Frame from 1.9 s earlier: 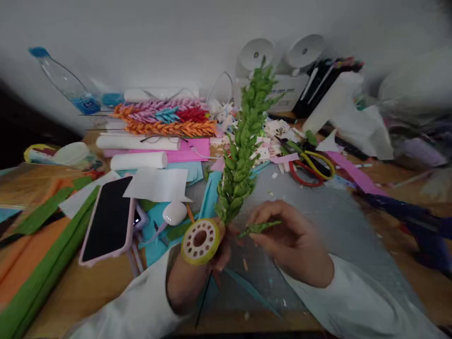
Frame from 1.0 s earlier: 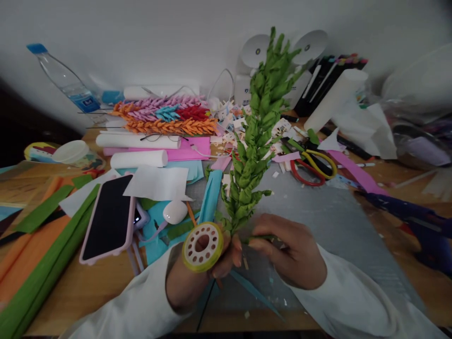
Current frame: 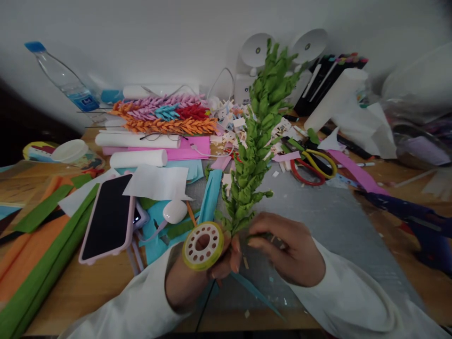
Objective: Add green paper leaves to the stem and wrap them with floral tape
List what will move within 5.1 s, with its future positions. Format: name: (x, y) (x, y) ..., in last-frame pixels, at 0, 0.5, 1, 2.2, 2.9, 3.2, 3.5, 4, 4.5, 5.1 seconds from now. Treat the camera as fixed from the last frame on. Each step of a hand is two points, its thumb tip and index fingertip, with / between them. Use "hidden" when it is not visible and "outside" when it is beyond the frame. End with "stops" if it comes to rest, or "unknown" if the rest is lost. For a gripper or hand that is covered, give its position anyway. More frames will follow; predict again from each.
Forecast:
green paper leafy stem: (256, 149) (250, 150) (252, 158) (284, 167) (280, 168) (255, 163) (259, 164) (252, 159) (241, 158) (252, 163)
yellow-green floral tape roll: (203, 245) (201, 242) (203, 239) (210, 255) (215, 254) (209, 244) (209, 251) (219, 281) (242, 267) (246, 253)
left hand: (231, 232)/(239, 253) (229, 229)/(237, 248) (226, 226)/(235, 239) (229, 244)/(237, 254) (238, 257)/(236, 261) (228, 249)/(228, 239) (225, 258)/(226, 243) (233, 244)/(227, 256) (227, 227)/(225, 249) (232, 230)/(220, 261)
right hand: (248, 241)/(248, 244) (247, 243)/(245, 238) (250, 240)/(259, 229) (250, 243)/(251, 237) (251, 242)/(252, 236) (245, 270)/(238, 250) (210, 285)/(210, 252) (221, 334)/(228, 289) (249, 302)/(247, 274) (254, 280)/(248, 257)

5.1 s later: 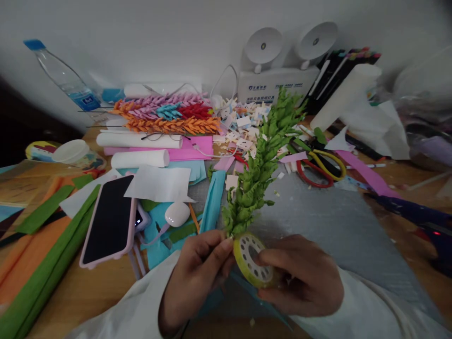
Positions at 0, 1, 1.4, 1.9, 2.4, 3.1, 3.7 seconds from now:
green paper leafy stem: (260, 165) (266, 173) (271, 164) (272, 169) (261, 165) (242, 152) (304, 160)
yellow-green floral tape roll: (254, 261) (258, 266) (255, 266) (255, 270) (257, 275) (192, 255) (211, 281)
left hand: (239, 237)/(226, 269) (227, 236)/(235, 268) (222, 232)/(223, 267) (219, 232)/(217, 271) (226, 232)/(230, 272) (213, 232)/(218, 265) (235, 254)/(248, 289)
right hand: (264, 292)/(256, 265) (275, 304)/(260, 273) (271, 308)/(257, 272) (274, 313)/(255, 276) (281, 319)/(255, 277) (265, 252)/(249, 238) (264, 257)/(252, 229)

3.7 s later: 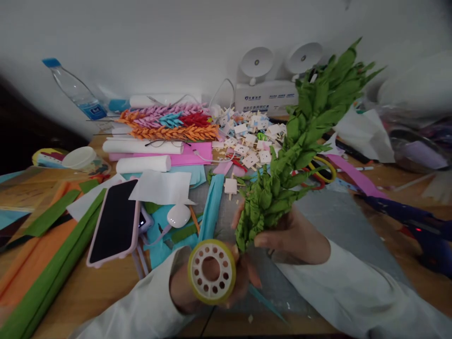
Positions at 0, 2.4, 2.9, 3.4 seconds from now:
green paper leafy stem: (290, 162) (234, 163) (233, 157) (234, 155)
yellow-green floral tape roll: (211, 271) (199, 237) stops
left hand: (232, 247)/(244, 278) (212, 221)/(231, 223) stops
right hand: (255, 244)/(246, 223) (277, 199)/(255, 196) (286, 202)/(257, 196) (289, 220)/(257, 205)

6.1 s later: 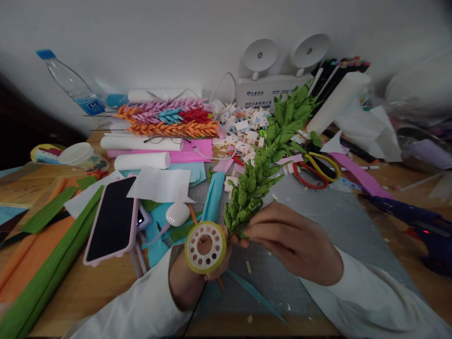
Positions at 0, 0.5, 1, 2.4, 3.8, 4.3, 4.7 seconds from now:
green paper leafy stem: (265, 163) (266, 170) (268, 178) (272, 169) (247, 167) (253, 167) (249, 135)
yellow-green floral tape roll: (205, 247) (208, 246) (210, 246) (225, 260) (240, 260) (241, 264) (247, 257)
right hand: (258, 236)/(244, 240) (262, 236)/(252, 238) (259, 232)/(246, 236) (253, 234)/(239, 236) (249, 295)/(243, 270) (247, 302)/(242, 273) (273, 279)/(241, 242)

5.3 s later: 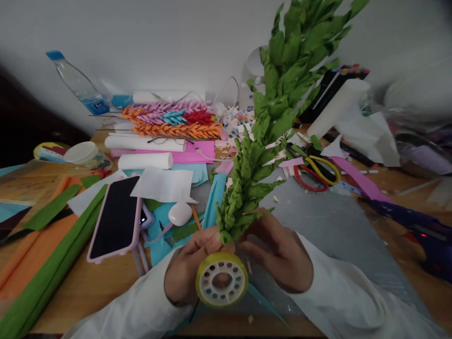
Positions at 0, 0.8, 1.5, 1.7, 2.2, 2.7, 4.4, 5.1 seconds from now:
green paper leafy stem: (267, 137) (252, 157) (259, 161) (243, 165) (246, 166) (246, 165) (325, 170) (318, 177)
yellow-green floral tape roll: (222, 280) (234, 247) (260, 247) (257, 241) (252, 245) (249, 241) hidden hidden
left hand: (226, 236)/(218, 262) (228, 223)/(223, 249) (230, 228)/(232, 251) (229, 224)/(232, 244) (227, 222)/(226, 241) (223, 225)/(222, 240) (245, 248)/(247, 290) (246, 254)/(245, 307)
right hand: (243, 243)/(240, 226) (247, 243)/(246, 217) (245, 246)/(243, 242) (256, 232)/(240, 243) (248, 247)/(233, 226) (249, 243)/(230, 223) unknown

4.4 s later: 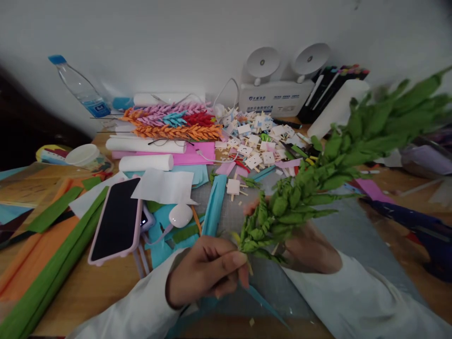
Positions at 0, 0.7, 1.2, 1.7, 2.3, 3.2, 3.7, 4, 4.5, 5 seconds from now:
green paper leafy stem: (325, 171) (318, 179) (314, 173) (305, 174) (295, 174) (255, 166) (264, 165) (254, 161) (263, 158) (271, 143)
yellow-green floral tape roll: hidden hidden hidden hidden hidden (250, 241) (254, 248) (254, 245) (258, 246) (248, 241)
left hand: (245, 250)/(247, 292) (246, 256)/(245, 309) (249, 249)/(235, 268) (243, 250)/(234, 280) (243, 244)/(238, 268) (229, 231)/(228, 254) (230, 235)/(230, 256) (229, 228)/(232, 247) (231, 230)/(229, 250) (232, 239)/(228, 267)

